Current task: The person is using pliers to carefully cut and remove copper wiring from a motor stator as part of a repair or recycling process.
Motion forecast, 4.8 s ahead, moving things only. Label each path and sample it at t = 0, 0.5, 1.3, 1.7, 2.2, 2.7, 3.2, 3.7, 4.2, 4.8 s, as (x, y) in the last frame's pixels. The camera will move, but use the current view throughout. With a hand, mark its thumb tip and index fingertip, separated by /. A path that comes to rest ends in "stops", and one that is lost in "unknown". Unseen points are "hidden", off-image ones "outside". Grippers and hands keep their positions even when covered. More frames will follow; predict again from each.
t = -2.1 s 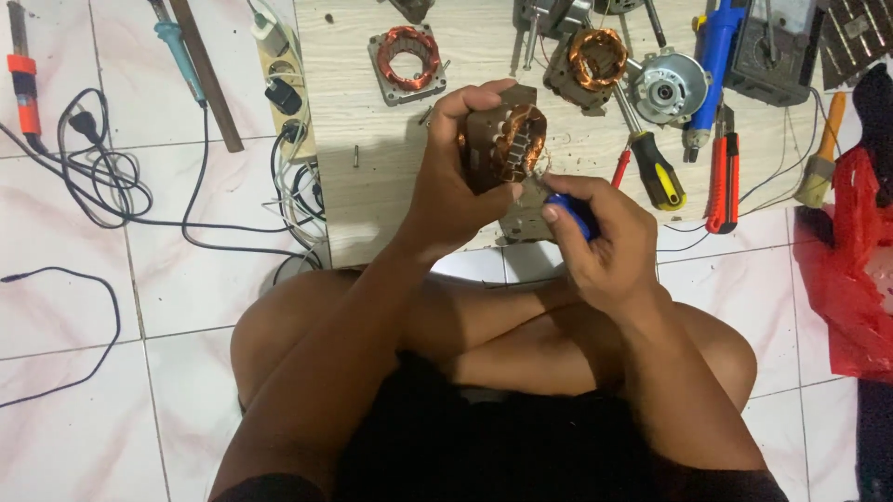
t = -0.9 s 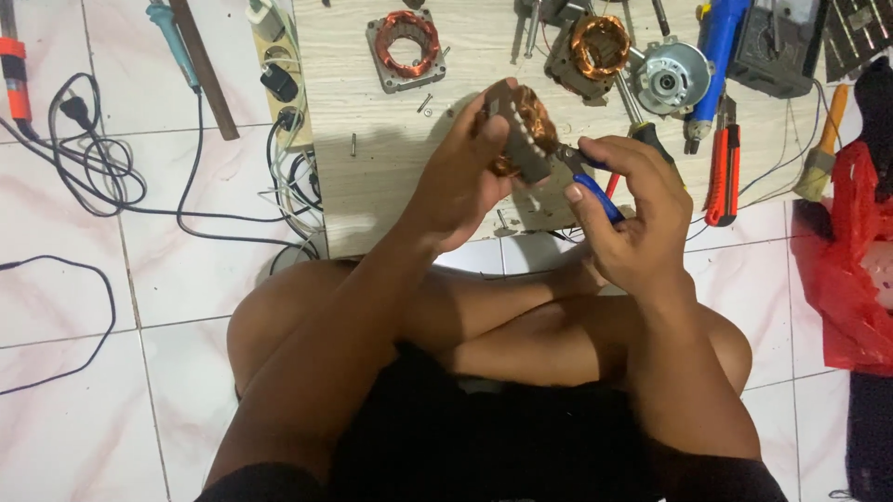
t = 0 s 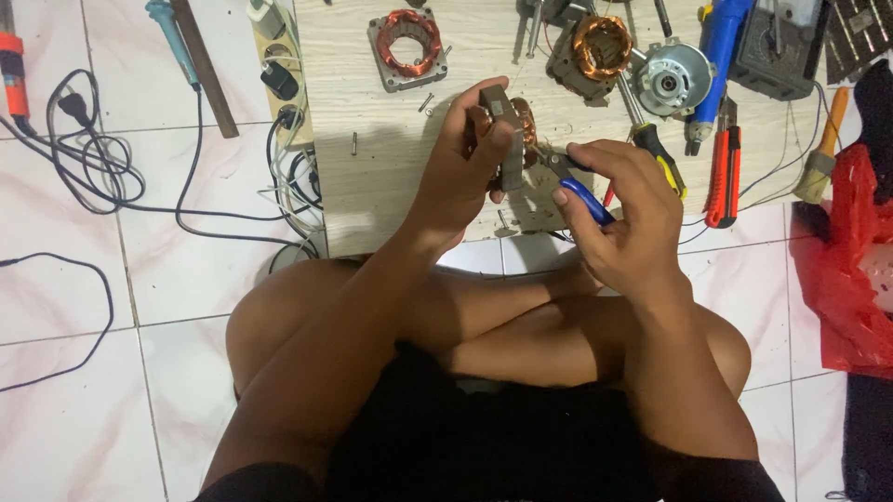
motor stator with copper windings: (504, 137) (498, 140) (499, 142) (498, 143) (497, 146) (496, 163) stops
blue-handled cutting pliers: (575, 183) (561, 198) (570, 190) (568, 189) (572, 186) (569, 194) (575, 191) (572, 193) (563, 198) (564, 196)
left hand: (506, 125)/(503, 83) (512, 138)/(499, 90) (507, 133)/(500, 92) (509, 134)/(501, 94) (508, 135)/(499, 99) (497, 113)/(514, 161) (501, 144)/(508, 150) (501, 125)/(505, 168) (504, 132)/(509, 175) (503, 131)/(510, 164)
right hand: (560, 195)/(575, 153) (544, 209)/(552, 171) (554, 199)/(564, 163) (552, 198)/(560, 159) (552, 195)/(565, 161) (547, 205)/(559, 163) (552, 203)/(565, 160) (547, 206)/(557, 166) stops

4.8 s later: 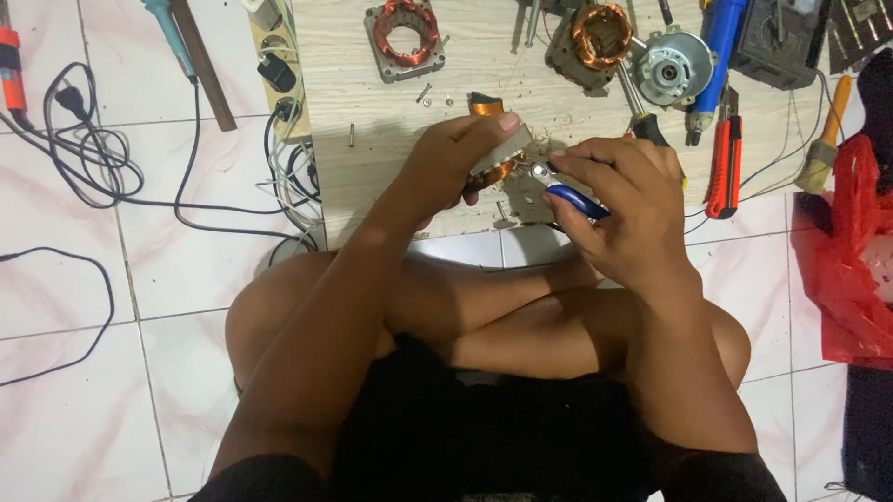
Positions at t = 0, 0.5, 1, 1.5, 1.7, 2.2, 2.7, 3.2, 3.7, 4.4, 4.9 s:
motor stator with copper windings: (498, 156) (496, 154) (498, 142) stops
blue-handled cutting pliers: (567, 187) (560, 188) (574, 175) (561, 182) (561, 181) (552, 175) (547, 186) (556, 185) (557, 178) (563, 176) (576, 182)
left hand: (505, 120)/(512, 154) (509, 117)/(512, 128) (508, 109)/(508, 99) (504, 116)/(511, 101) (502, 120)/(511, 102) (504, 124)/(509, 92) (505, 126)/(508, 90) (499, 117)/(508, 83) (526, 150)/(520, 94) (523, 156)/(508, 91) (529, 165)/(509, 93)
right hand: (546, 198)/(556, 159) (542, 188)/(543, 166) (546, 185)/(556, 155) (537, 190)/(551, 150) (539, 188)/(552, 150) (546, 193)/(543, 167) (563, 178)/(552, 167) (572, 178)/(558, 164) (562, 183)/(554, 160) (558, 197)/(553, 160) (551, 197)/(559, 155)

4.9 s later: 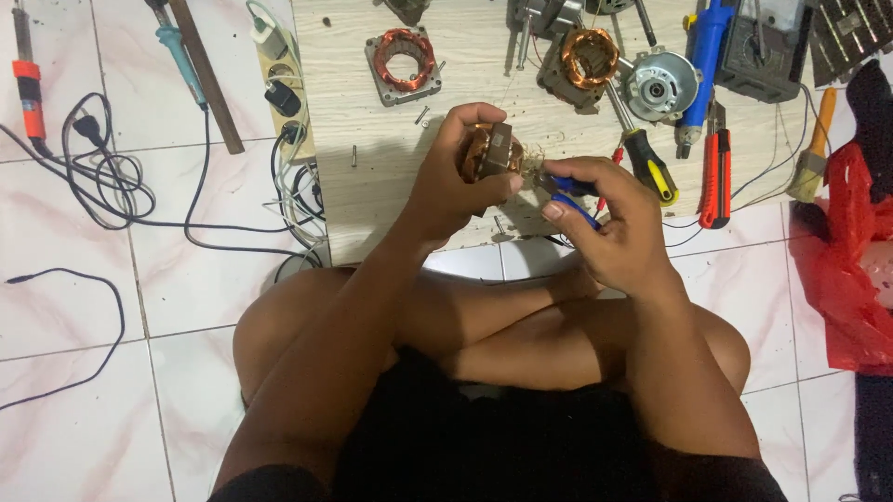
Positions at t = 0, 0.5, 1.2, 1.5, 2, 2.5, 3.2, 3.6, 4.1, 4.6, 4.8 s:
left hand: (520, 180)/(500, 117) (515, 172)/(492, 113) (517, 166)/(489, 106) (516, 167)/(488, 108) (517, 171)/(489, 108) (510, 149)/(490, 103) (508, 151)/(499, 120) (506, 150)/(496, 118) (501, 153)/(491, 119) (512, 160)/(492, 115) (515, 162)/(494, 114)
right hand: (543, 209)/(549, 170) (558, 195)/(560, 168) (547, 194)/(545, 175) (549, 194)/(550, 164) (543, 197)/(541, 179) (546, 195)/(555, 158) (545, 191)/(549, 154) (545, 192)/(546, 170) (539, 197)/(540, 174) stops

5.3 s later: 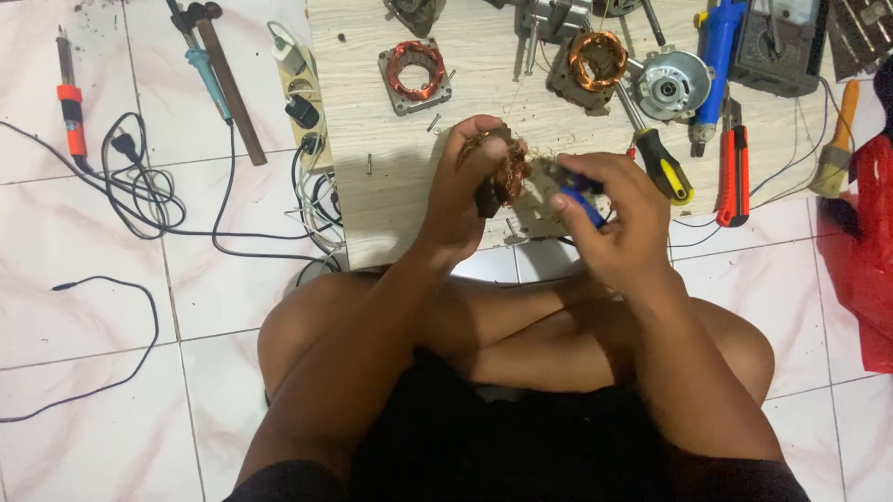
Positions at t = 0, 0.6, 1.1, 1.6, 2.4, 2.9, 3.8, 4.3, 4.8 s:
motor stator with copper windings: (500, 170) (501, 173) (497, 173) (494, 170) (481, 161) (490, 165) (496, 178) (500, 186) (501, 186)
blue-handled cutting pliers: (576, 192) (554, 197) (566, 192) (552, 202) (537, 201) (548, 194) (554, 197) stops
left hand: (499, 140)/(495, 119) (495, 129)/(505, 122) (466, 125)/(502, 121) (470, 136)/(489, 118) (485, 147)/(476, 110) (494, 143)/(488, 118) (478, 124)/(502, 127) (482, 123)/(513, 144) (480, 123)/(511, 145)
right hand: (553, 194)/(562, 161) (532, 198)/(544, 162) (544, 197)/(554, 164) (531, 207)/(541, 174) (532, 215)/(526, 199) (542, 200)/(535, 183) (525, 197)/(541, 160) (527, 195)/(537, 163) (530, 200)/(537, 174)

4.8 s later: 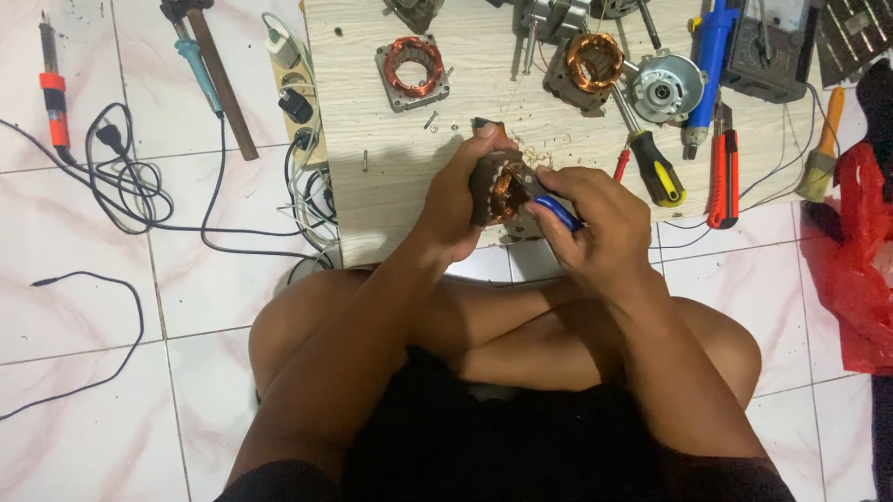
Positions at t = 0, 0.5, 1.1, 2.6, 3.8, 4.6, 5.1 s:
blue-handled cutting pliers: (551, 204) (562, 196) (558, 198) (559, 198) (566, 196) (559, 198) (570, 203)
left hand: (482, 124)/(510, 147) (487, 119)/(515, 142) (494, 130)/(508, 145) (499, 134)/(494, 132) (500, 133)/(503, 138) (504, 141)/(503, 139) (502, 141)/(503, 131)
right hand: (530, 201)/(538, 176) (534, 192)/(548, 155) (538, 200)/(545, 169) (535, 194)/(549, 162) (542, 192)/(553, 161) (542, 199)/(550, 174) (545, 204)/(555, 171)

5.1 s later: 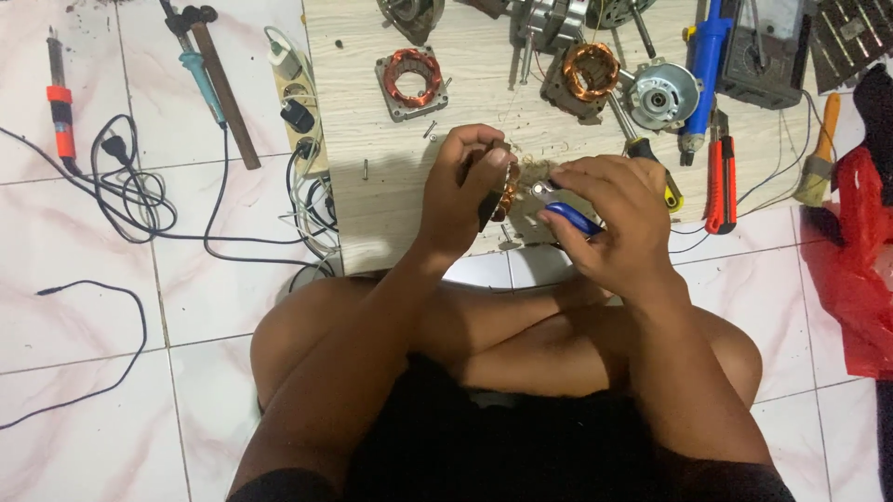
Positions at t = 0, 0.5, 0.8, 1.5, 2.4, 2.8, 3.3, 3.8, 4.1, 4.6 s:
motor stator with copper windings: (497, 183) (495, 177) (497, 182) (502, 184) (515, 196) (510, 200) (488, 178) (482, 167) (477, 165) (486, 166)
blue-handled cutting pliers: (565, 208) (567, 206) (596, 172) (582, 197) (598, 183) (628, 158) (570, 203) (536, 219) (536, 212) (539, 206)
left hand: (498, 147)/(499, 137) (506, 154)/(506, 139) (492, 148)/(505, 141) (493, 158)/(504, 130) (543, 226)/(533, 163) (513, 168)/(525, 147) (481, 141)/(498, 137) (468, 129)/(485, 128) (451, 122)/(470, 119) (456, 127)/(468, 121)
right hand: (541, 209)/(550, 177) (541, 207)/(548, 175) (590, 183)/(585, 146) (546, 208)/(581, 131) (579, 185)/(594, 139) (615, 157)/(637, 121) (548, 207)/(563, 174) (516, 223)/(523, 191) (517, 212)/(528, 183) (522, 207)/(530, 180)

